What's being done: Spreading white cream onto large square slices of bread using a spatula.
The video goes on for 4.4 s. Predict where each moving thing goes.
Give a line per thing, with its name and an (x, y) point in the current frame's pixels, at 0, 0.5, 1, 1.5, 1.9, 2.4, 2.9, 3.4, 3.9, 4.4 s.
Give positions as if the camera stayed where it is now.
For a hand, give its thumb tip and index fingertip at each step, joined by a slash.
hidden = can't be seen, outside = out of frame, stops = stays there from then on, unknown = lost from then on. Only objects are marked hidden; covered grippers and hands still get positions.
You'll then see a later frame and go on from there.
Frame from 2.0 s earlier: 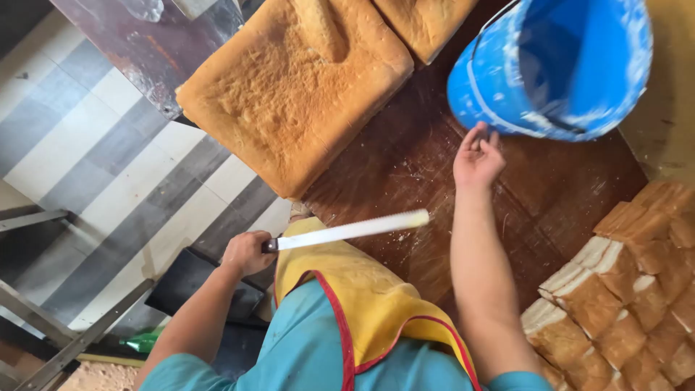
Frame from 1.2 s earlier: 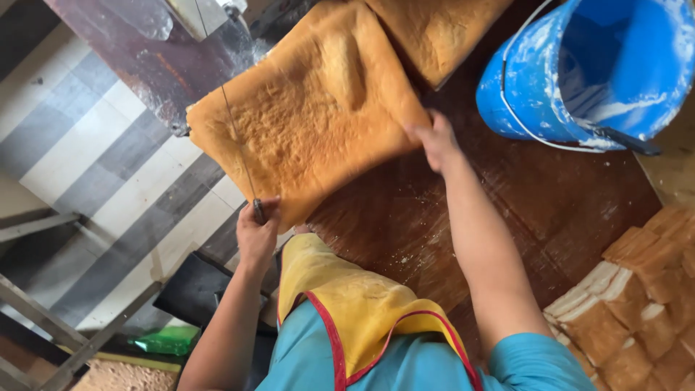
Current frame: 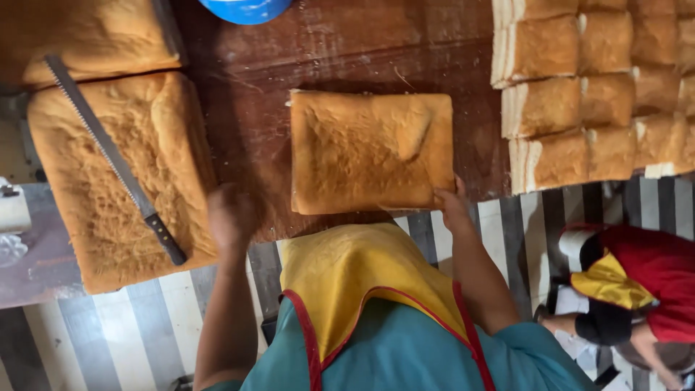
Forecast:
blue plastic bucket: (245, 9) (245, 9) (245, 9) (245, 9) (245, 9) outside outside outside (225, 44) (210, 79)
long metal icing spatula: outside outside outside outside outside outside outside outside (273, 77) (248, 111)
large square bread slice with golden top crust: (371, 152) (361, 148) outside outside outside outside outside outside stops
left hand: (240, 197)/(233, 187) (317, 200)/(305, 195) (319, 88)/(303, 68) (319, 177)/(309, 148) outside outside (122, 42)/(144, 21) (239, 132)/(244, 129) (286, 146)/(264, 130) (235, 145)/(235, 137)
right hand: (436, 189)/(449, 171) (431, 186)/(448, 172) (475, 82)/(473, 73) (389, 162)/(415, 137) (398, 136)/(426, 112) (405, 42)/(418, 10) (403, 50)/(428, 14) (381, 39)/(369, 25) (337, 85)/(339, 61) (330, 88)/(328, 62)

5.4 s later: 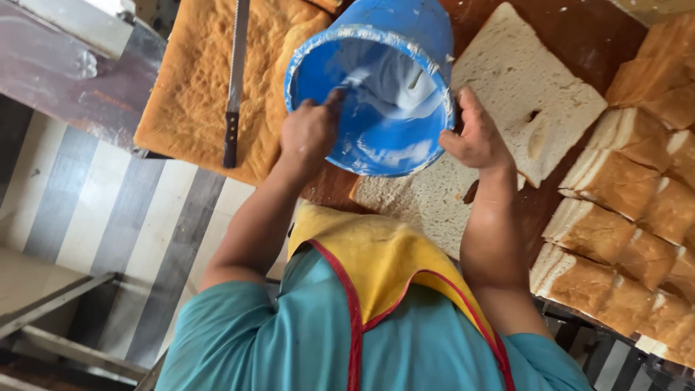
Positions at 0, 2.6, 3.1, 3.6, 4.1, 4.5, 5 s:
blue plastic bucket: (371, 89) (384, 114) (384, 112) (384, 111) (393, 113) (387, 105) (378, 106)
long metal icing spatula: (347, 87) (400, 153) (396, 211) (359, 211) (362, 116) (393, 138) (409, 122)
left hand: (335, 104)/(339, 93) (370, 190)/(367, 193) (331, 236)/(335, 222) (281, 220)/(303, 213) (328, 159)/(323, 153) (365, 176)/(363, 172) (384, 174)/(384, 164)
right hand: (446, 132)/(447, 109) (462, 116)/(458, 107) unknown

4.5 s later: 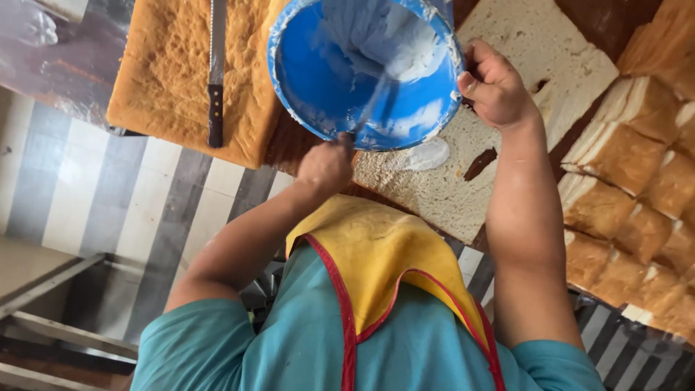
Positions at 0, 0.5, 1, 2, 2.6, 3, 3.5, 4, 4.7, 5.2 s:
blue plastic bucket: (366, 65) (305, 74) (424, 59) (418, 58) (383, 56) (433, 58) (475, 65) (497, 69) stops
long metal icing spatula: (372, 101) (389, 82) (375, 186) (344, 73) (397, 81) (390, 104) (360, 174) (365, 167) (386, 162) (391, 184)
large square bread slice with an oblong hole: (437, 172) (437, 172) (437, 172) (437, 172) (437, 172) (437, 172) (437, 172) (437, 172) (407, 162) (402, 144)
left hand: (343, 145)/(340, 140) (364, 144)/(363, 131) (317, 222)/(323, 208) (315, 127)/(309, 119) (374, 130)/(371, 118) (338, 172)/(347, 153) (309, 200)/(325, 188) (308, 196)/(313, 182) (350, 197)/(355, 183) (350, 215)/(357, 203)
right hand: (459, 77)/(457, 69) (452, 58)/(445, 52) (464, 43)/(471, 53) (453, 63)/(448, 55) (457, 56)/(453, 49) (472, 50)/(466, 39) unknown

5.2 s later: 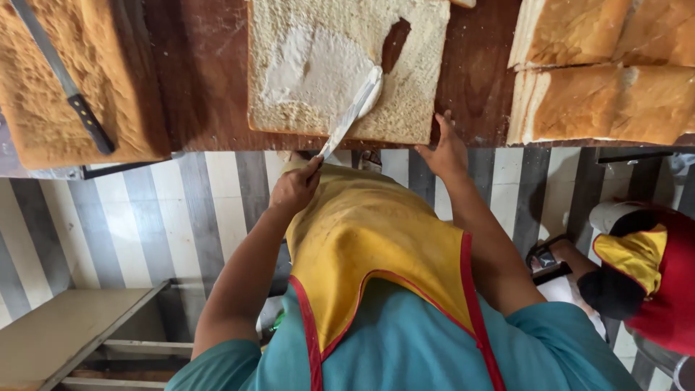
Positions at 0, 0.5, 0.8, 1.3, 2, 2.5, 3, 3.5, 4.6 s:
long metal icing spatula: (347, 119) (394, 133) (399, 150) (297, 134) (301, 120) (223, 132) (242, 69) (211, 25) (232, 58)
large square bread slice with an oblong hole: (345, 67) (324, 61) stops
left hand: (320, 171)/(321, 156) (352, 178)/(356, 161) (349, 187)/(352, 171) (283, 196)/(279, 181) (276, 179)/(273, 160) (218, 192)/(209, 180) (203, 113)/(213, 101) (184, 93)/(184, 78) (224, 123)/(219, 108)
right hand: (415, 146)/(439, 111) (435, 146)/(457, 119) (469, 154)/(483, 136) (416, 143)/(440, 106) (412, 142)/(441, 104) (403, 145)/(437, 106) (390, 144)/(433, 106) (391, 142)/(432, 105) (392, 138)/(437, 101)

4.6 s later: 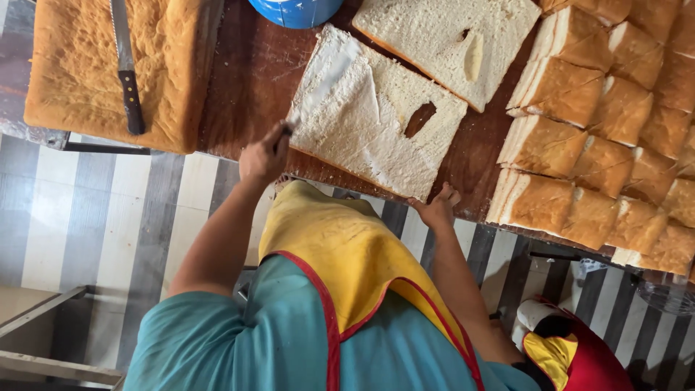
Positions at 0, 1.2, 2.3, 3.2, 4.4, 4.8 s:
blue plastic bucket: (295, 12) (295, 12) (295, 12) (295, 12) outside outside
long metal icing spatula: (317, 89) (357, 153) (364, 167) (331, 154) (221, 57) (263, 22)
left hand: (286, 137)/(282, 123) (316, 193)/(317, 179) (317, 193)/(320, 181) (281, 187)/(286, 173) (189, 164)/(188, 148) (216, 127)/(204, 95)
right hand: (408, 199)/(450, 182) (411, 200)/(451, 183) (411, 198)/(452, 180) (415, 196)/(453, 177) outside (352, 72)/(357, 58)

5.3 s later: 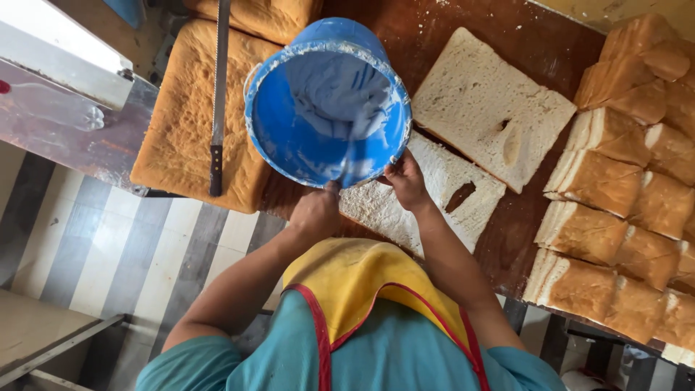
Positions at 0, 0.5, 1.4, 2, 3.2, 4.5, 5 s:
blue plastic bucket: (329, 106) (380, 51) (426, 64) stops
long metal icing spatula: (350, 150) (371, 134) (377, 175) (401, 181) (401, 193) (352, 166) (376, 190)
left hand: (335, 198)/(329, 182) (327, 209)/(339, 192) (334, 219)/(341, 204) (376, 218)/(379, 207) (372, 230)/(378, 216) (332, 208)/(332, 193) (334, 221)/(341, 206)
right hand: (382, 164)/(383, 147) (429, 97)/(425, 92) (472, 169)/(477, 168) (429, 270)/(466, 253) (403, 267)/(436, 246) stops

